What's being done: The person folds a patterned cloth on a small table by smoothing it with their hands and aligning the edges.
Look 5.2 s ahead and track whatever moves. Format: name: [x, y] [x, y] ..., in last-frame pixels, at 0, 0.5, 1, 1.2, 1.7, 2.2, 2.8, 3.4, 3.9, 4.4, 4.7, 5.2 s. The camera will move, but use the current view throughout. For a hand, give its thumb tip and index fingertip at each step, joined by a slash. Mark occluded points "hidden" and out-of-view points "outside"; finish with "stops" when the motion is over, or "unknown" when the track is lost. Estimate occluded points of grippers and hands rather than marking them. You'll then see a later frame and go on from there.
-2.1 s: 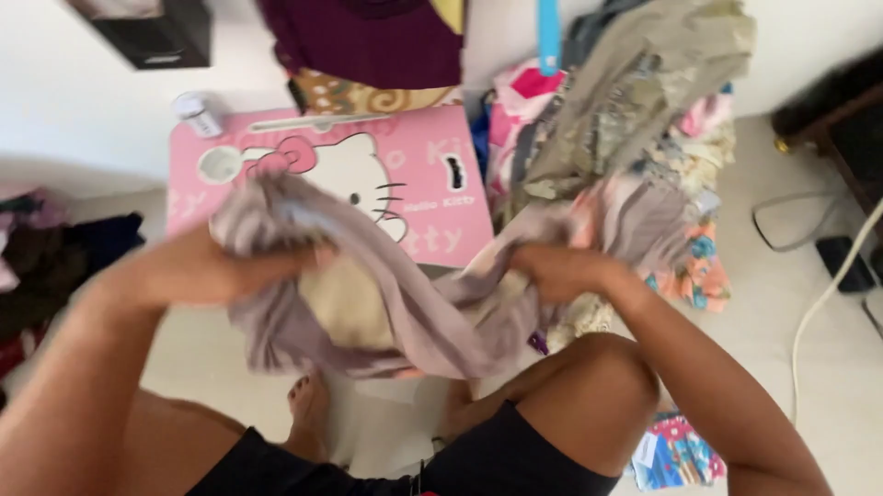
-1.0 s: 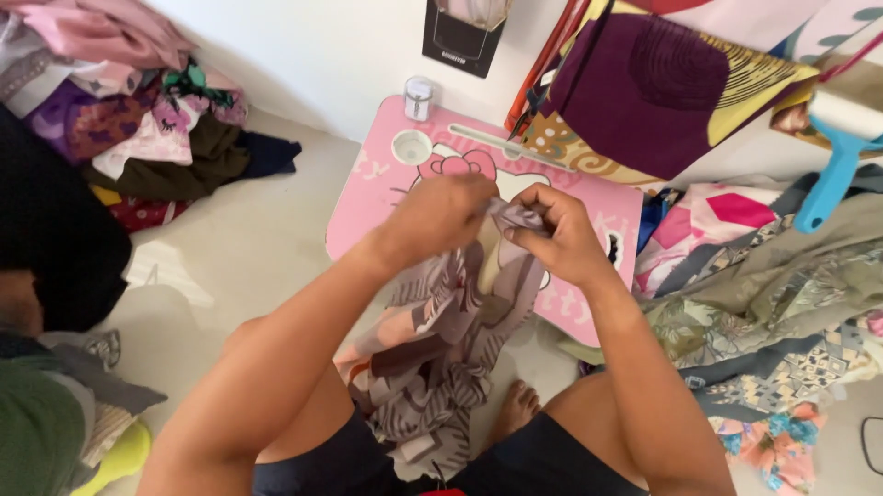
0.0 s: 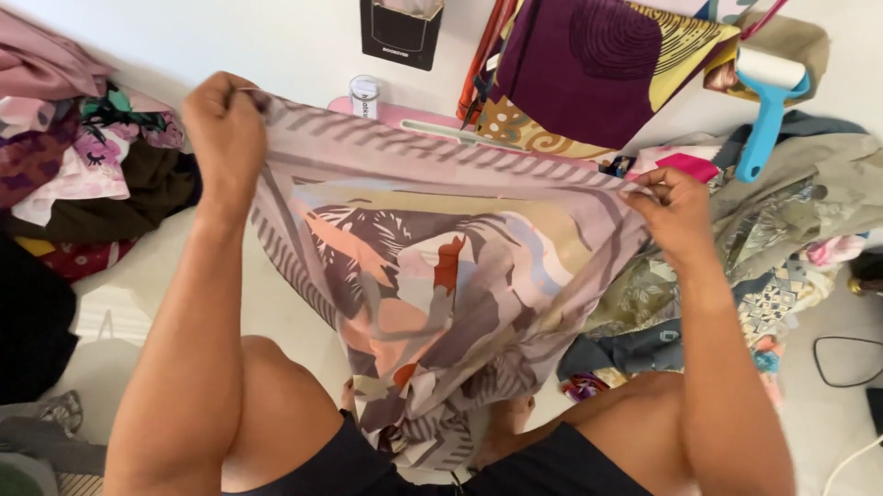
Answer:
mauve patterned scarf with striped border: [435, 269] [448, 334] [434, 294] [432, 277] [439, 319] [455, 337] [464, 348] [456, 345] [502, 312] [470, 280] [454, 289] [457, 320]
left hand: [246, 110]/[267, 107] [508, 226]/[518, 189] [443, 142]/[440, 125] [380, 117]/[374, 108] [513, 210]/[493, 179] [513, 220]/[492, 212] [527, 255]/[522, 233] [510, 250]/[512, 260] [456, 276]/[456, 272] [419, 185]/[406, 192] [450, 195]/[453, 192] [491, 222]/[503, 228]
right hand: [615, 198]/[627, 189] [512, 219]/[517, 188] [506, 227]/[501, 219] [523, 202]/[517, 195] [542, 198]/[538, 175] [527, 222]/[514, 197] [542, 228]/[531, 229] [550, 221]/[547, 220] [762, 212]/[767, 200] [657, 181]/[654, 180] [605, 199]/[609, 191] [517, 210]/[511, 204]

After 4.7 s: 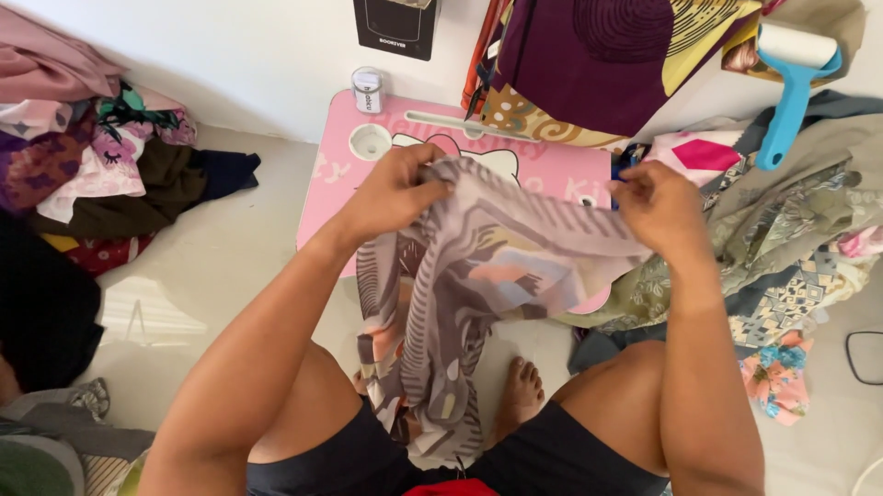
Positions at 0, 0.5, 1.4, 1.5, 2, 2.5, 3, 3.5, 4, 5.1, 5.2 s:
mauve patterned scarf with striped border: [455, 282] [455, 314] [456, 310] [458, 308] [460, 302] [466, 283] [512, 250] [465, 320] [471, 295] [504, 303] [534, 277]
left hand: [448, 187]/[450, 184] [491, 214]/[504, 221] [504, 211]/[506, 200] [497, 202]/[501, 204] [476, 225]/[488, 218] [454, 212]/[461, 210] [540, 297]/[545, 291] [536, 241]/[517, 182] [493, 203]/[495, 207] [481, 284]/[486, 267] [506, 349]/[515, 325]
right hand: [614, 188]/[619, 180] [518, 202]/[511, 196] [523, 195]/[518, 197] [524, 192]/[519, 195] [551, 176]/[549, 175] [589, 163]/[594, 163] [605, 182]/[589, 172] [524, 196]/[523, 188] [572, 168]/[573, 177] [706, 129]/[701, 167] [708, 129]/[687, 160]

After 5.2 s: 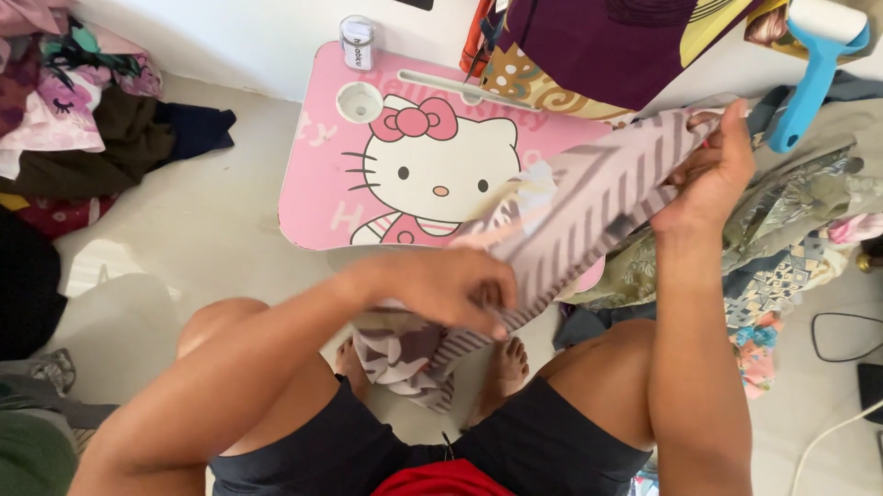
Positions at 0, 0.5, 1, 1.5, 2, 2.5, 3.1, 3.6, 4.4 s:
mauve patterned scarf with striped border: [531, 255] [533, 257] [461, 297] [463, 288] [461, 294] [461, 281] [391, 220] [421, 221] [430, 299]
left hand: [502, 331]/[511, 306] [498, 309]/[502, 318] [554, 214]/[530, 163] [504, 164]/[512, 154] [492, 181]/[522, 177] [500, 164]/[500, 160] [167, 8]/[164, 68] [252, 37]/[229, 93] [494, 164]/[500, 159]
right hand: [730, 103]/[702, 137] [733, 116]/[684, 145] [537, 161]/[528, 162] [531, 170]/[527, 143] [544, 200]/[556, 126] [512, 203]/[518, 166] [538, 264]/[552, 256] [616, 178]/[616, 182] [489, 182]/[505, 167]

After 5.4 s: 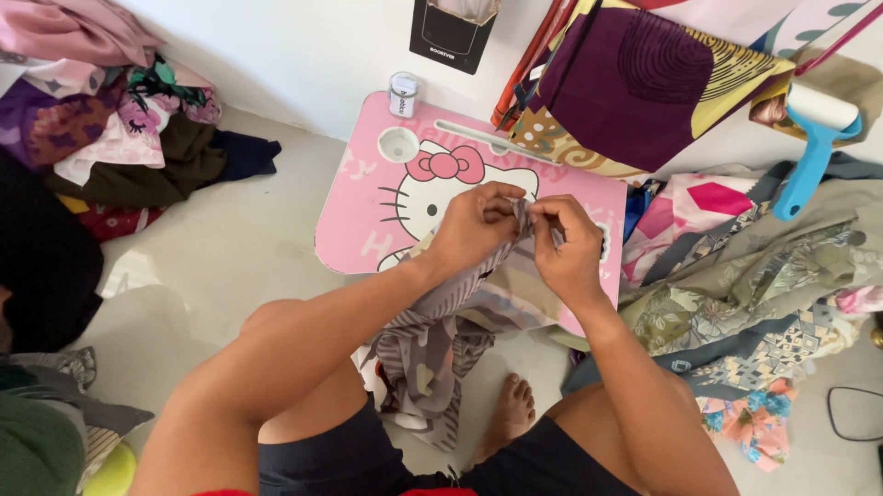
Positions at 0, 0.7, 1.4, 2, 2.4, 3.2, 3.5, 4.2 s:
mauve patterned scarf with striped border: [448, 317] [443, 326] [444, 347] [561, 332] [511, 264] [472, 261] stops
left hand: [513, 225]/[523, 195] [530, 239]/[536, 209] [534, 294]/[507, 296] [464, 265]/[464, 264] [345, 101]/[348, 96] [331, 100]/[324, 123] [321, 98]/[325, 100] [314, 97]/[313, 96]
right hand: [540, 208]/[533, 211] [533, 229]/[535, 235] [613, 274]/[606, 278] unknown

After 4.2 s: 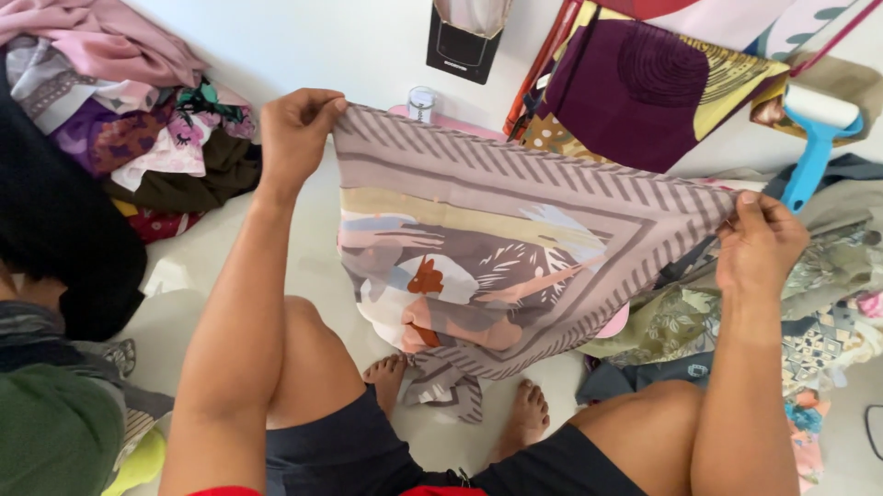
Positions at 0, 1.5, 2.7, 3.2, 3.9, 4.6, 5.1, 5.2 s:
mauve patterned scarf with striped border: [483, 248] [480, 246] [468, 282] [466, 278] [465, 278] [455, 283] [459, 286] [460, 287]
left hand: [342, 100]/[341, 100] [325, 88]/[327, 104] [563, 212]/[571, 178] [557, 210]/[560, 196] [549, 209]/[549, 199] [538, 200]/[540, 195] [539, 188]/[542, 182] [538, 183]/[541, 177]
right hand: [743, 191]/[744, 200] [746, 186]/[753, 189] [588, 201]/[607, 184] [567, 210]/[586, 183] [564, 210]/[574, 189] [548, 206]/[559, 200] [539, 224]/[542, 219] [534, 230]/[537, 225]

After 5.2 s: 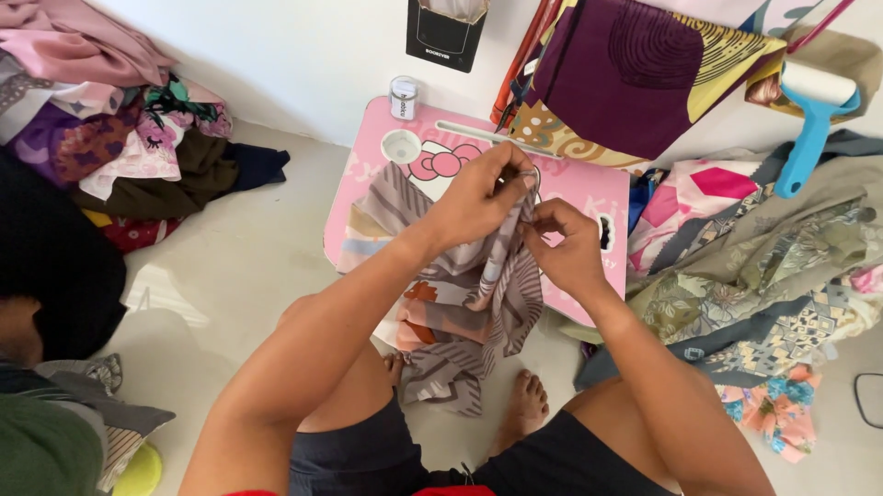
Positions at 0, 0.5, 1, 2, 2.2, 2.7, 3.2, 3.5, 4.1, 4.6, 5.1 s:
mauve patterned scarf with striped border: [453, 289] [444, 275] [435, 259] [426, 247] [435, 223] [453, 220] [440, 215] [439, 218] [444, 217] [451, 224] [467, 261]
left hand: [529, 178]/[532, 172] [504, 161]/[505, 153] [429, 109]/[427, 114] [328, 73]/[326, 78] [248, 59]/[243, 64] [235, 58]/[237, 74] [239, 61]/[239, 78] [242, 62]/[243, 75] [246, 61]/[246, 76] [259, 67]/[257, 79] [447, 151]/[450, 141]
right hand: [526, 225]/[529, 220] [505, 252]/[510, 252] [511, 263]/[511, 261] [541, 261]/[536, 257] [583, 237]/[580, 227] [646, 213]/[649, 200] [617, 213]/[620, 211] [612, 219]/[609, 215] [605, 219]/[608, 218] [606, 222]/[610, 224] [589, 224]/[595, 219]

